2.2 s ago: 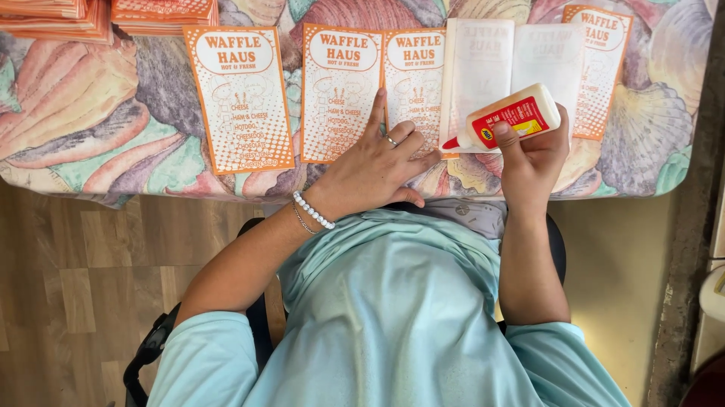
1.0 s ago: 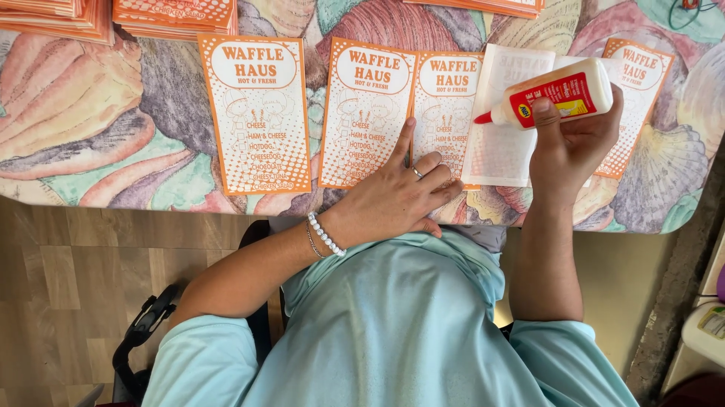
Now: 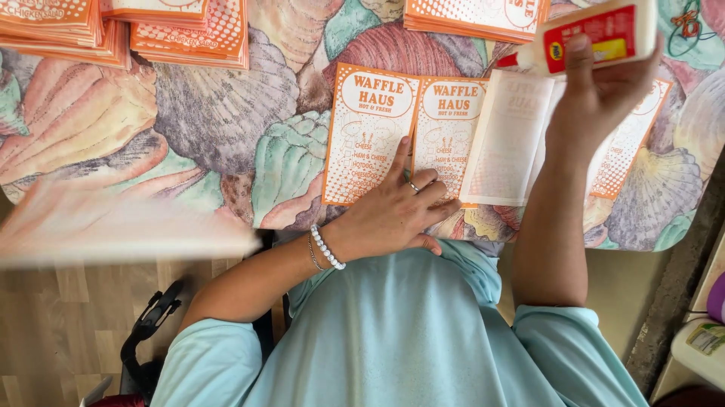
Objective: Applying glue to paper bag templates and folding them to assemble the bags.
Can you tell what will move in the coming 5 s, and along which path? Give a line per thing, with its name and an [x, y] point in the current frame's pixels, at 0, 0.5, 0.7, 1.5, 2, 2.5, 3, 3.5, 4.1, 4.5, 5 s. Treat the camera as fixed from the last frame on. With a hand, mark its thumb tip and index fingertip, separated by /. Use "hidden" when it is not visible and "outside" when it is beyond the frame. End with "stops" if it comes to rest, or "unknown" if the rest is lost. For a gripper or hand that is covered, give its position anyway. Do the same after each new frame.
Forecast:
white glue bottle with red cap: [589, 37] [697, 210] [682, 190] [692, 208] stops
Waffle Haus paper bag template: [530, 138] [561, 154] [547, 148] [553, 151] [566, 162] [586, 183] [570, 185] [581, 190] [570, 207] [588, 201] [577, 206]
left hand: [439, 255]/[456, 200] [451, 196]/[463, 172] [475, 100]/[519, 77] [530, 37]/[576, 21] [648, 45]/[582, 61] [634, 85]/[626, 98] [575, 106]/[593, 106] [559, 170]/[588, 142] [557, 162]/[573, 147] [588, 183]/[598, 122] [498, 196]/[496, 189]
right hand: [578, 38]/[633, 19] [719, 222]/[720, 201] [698, 187]/[710, 194] [627, 209]/[643, 197] [618, 220]/[638, 204] [618, 229]/[645, 201] [614, 226]/[655, 193] [641, 231]/[682, 204] [659, 216]/[692, 197] [601, 172]/[679, 134] [650, 213]/outside

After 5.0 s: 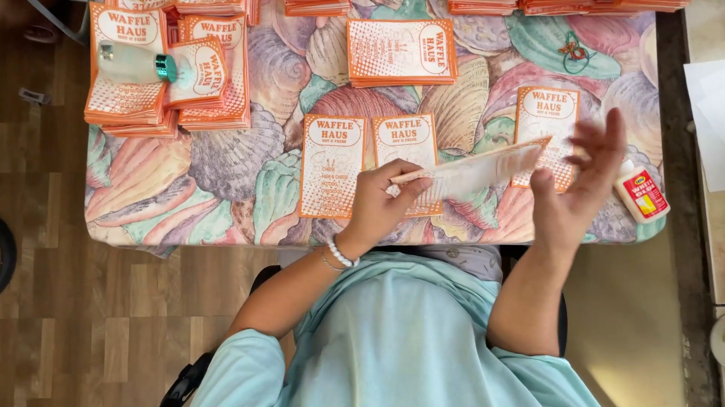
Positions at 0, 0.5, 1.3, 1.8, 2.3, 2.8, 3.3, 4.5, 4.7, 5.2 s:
Waffle Haus paper bag template: [476, 173] [455, 186] [457, 203] [459, 192] [425, 223] [423, 230] [417, 218] [445, 215] [447, 204] [449, 209]
left hand: [427, 183]/[425, 179] [397, 174]/[392, 164] [398, 177]/[400, 170] [412, 191]/[403, 183] [426, 196]/[429, 187] [408, 188]/[408, 185] [398, 182]/[397, 178] [424, 183]/[424, 177] [405, 177]/[406, 173] [405, 184]/[405, 178]
right hand: [534, 168]/[602, 114] [494, 171]/[541, 130] [501, 176]/[552, 137] [512, 176]/[554, 141] [446, 195]/[493, 133] [448, 196]/[495, 137] [524, 160]/[518, 167] [450, 206]/[454, 167] [483, 203]/[512, 153] [487, 192]/[517, 153]

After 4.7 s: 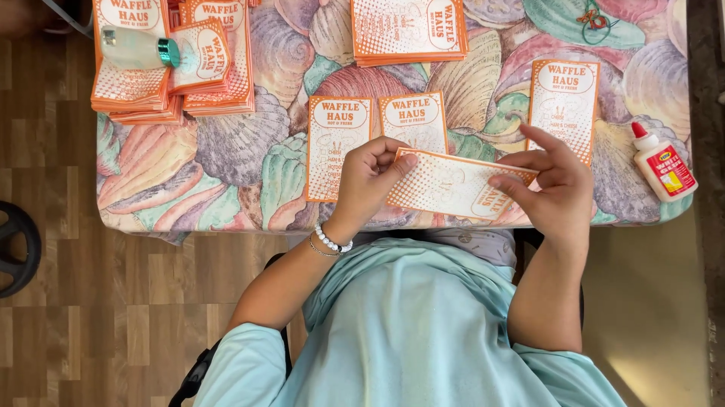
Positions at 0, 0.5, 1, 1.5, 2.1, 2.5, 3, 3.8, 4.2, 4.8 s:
Waffle Haus paper bag template: [455, 185] [458, 190] [456, 193] [432, 193] [443, 188] [446, 189] [427, 193] [414, 191] [406, 201] [544, 144]
left hand: [411, 159]/[412, 154] [411, 165]/[411, 160] [411, 166]/[413, 167] [416, 168]/[420, 166] [389, 162]/[394, 160] [394, 164]/[395, 160] [405, 167]/[405, 166] [381, 159]/[380, 161] [353, 177]/[352, 172] [395, 196]/[394, 202]
right hand: [492, 183]/[523, 130] [497, 172]/[529, 130] [503, 167]/[529, 129] [436, 180]/[447, 155] [489, 172]/[520, 122] [486, 163]/[515, 126] [427, 172]/[435, 144] [422, 165]/[435, 142] [544, 173]/[530, 168] [553, 140]/[572, 119]

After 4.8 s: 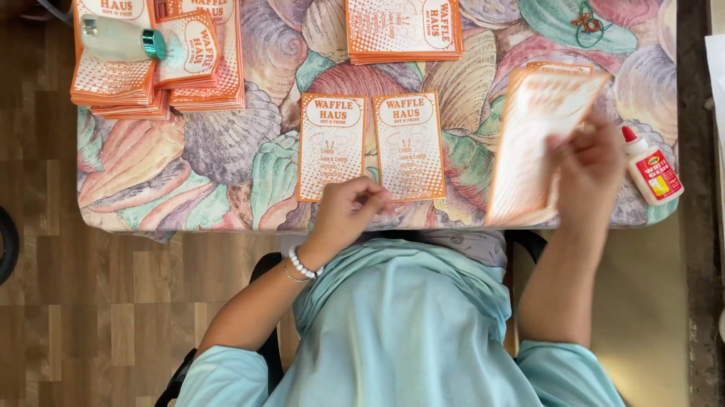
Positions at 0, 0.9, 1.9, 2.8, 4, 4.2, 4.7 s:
white glue bottle with red cap: [651, 171] [651, 171] [651, 171] [651, 171] [517, 166] [491, 165] [433, 166]
Waffle Haus paper bag template: [539, 145] [556, 109] stops
Waffle Haus paper bag template: [409, 146] [408, 147] [425, 135] [433, 133] [423, 131] [422, 131] [418, 127]
left hand: [389, 196]/[388, 201] [406, 198]/[408, 189] [385, 166]/[383, 169] [395, 222]/[387, 179] [394, 238]/[395, 189] [393, 237]/[396, 192] [390, 241]/[399, 191]
right hand: [548, 140]/[567, 120] [555, 117]/[578, 98] [469, 160]/[486, 133] [449, 167]/[447, 149] unknown

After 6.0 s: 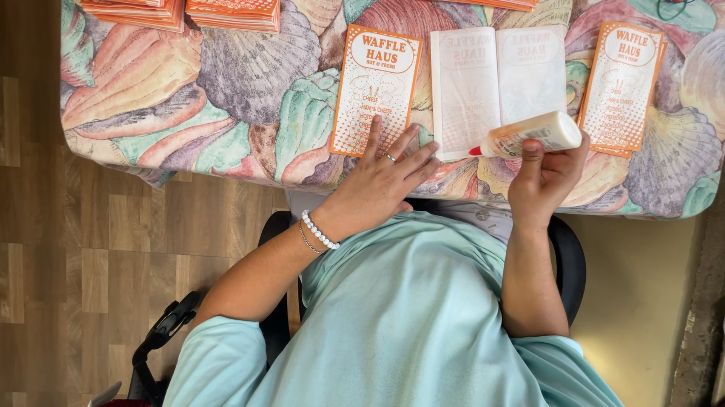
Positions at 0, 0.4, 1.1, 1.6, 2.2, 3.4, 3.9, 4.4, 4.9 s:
white glue bottle with red cap: [530, 136] [575, 137] [643, 134] [573, 129] [485, 106] outside [700, 3] outside [722, 179]
Waffle Haus paper bag template: [498, 90] [499, 92] [500, 91] [499, 91] [490, 81] [475, 90] [499, 86] [514, 104] [500, 118]
left hand: [408, 208]/[436, 163] [407, 210]/[437, 163] [407, 208]/[436, 162] [411, 204]/[435, 163] [409, 193]/[431, 163] [408, 182]/[431, 160] [452, 151]/[435, 154] [502, 62]/[556, 16] [481, 46]/[530, 14]
right hand: [533, 140]/[556, 126] [578, 136]/[593, 141] [652, 135]/[674, 130] [581, 136]/[605, 119] [497, 111]/[512, 93] outside [718, 14]/[682, 6] [717, 211]/outside [696, 185]/outside

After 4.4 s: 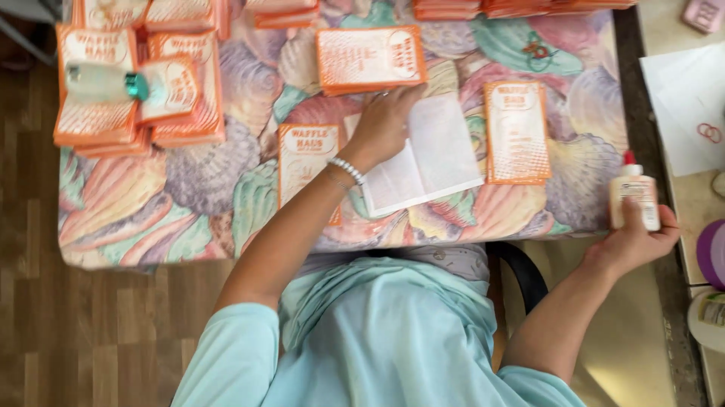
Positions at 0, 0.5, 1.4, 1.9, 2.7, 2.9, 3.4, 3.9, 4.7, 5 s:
white glue bottle with red cap: [633, 198] [601, 176] stops
Waffle Haus paper bag template: [417, 156] [409, 170] [391, 201] [386, 228] [422, 217] [422, 229] [426, 245] [423, 232] [393, 212] [402, 222]
left hand: [400, 125]/[426, 84] [377, 119]/[404, 88] [349, 176]/[364, 155] [346, 195]/[361, 196] [409, 223]/[397, 172] [411, 196]/[411, 184] [404, 205]/[406, 198] [404, 205]/[407, 204] [345, 195]/[342, 185] [385, 214]/[377, 180]
right hand: [630, 199]/[659, 208] [600, 182]/[631, 181] [628, 187]/[650, 186] [416, 216]/[419, 207] [450, 210]/[488, 149] [451, 210]/[509, 146] [461, 208]/[529, 147] [419, 214]/[434, 189] [424, 199]/[450, 147] [424, 201]/[430, 149]

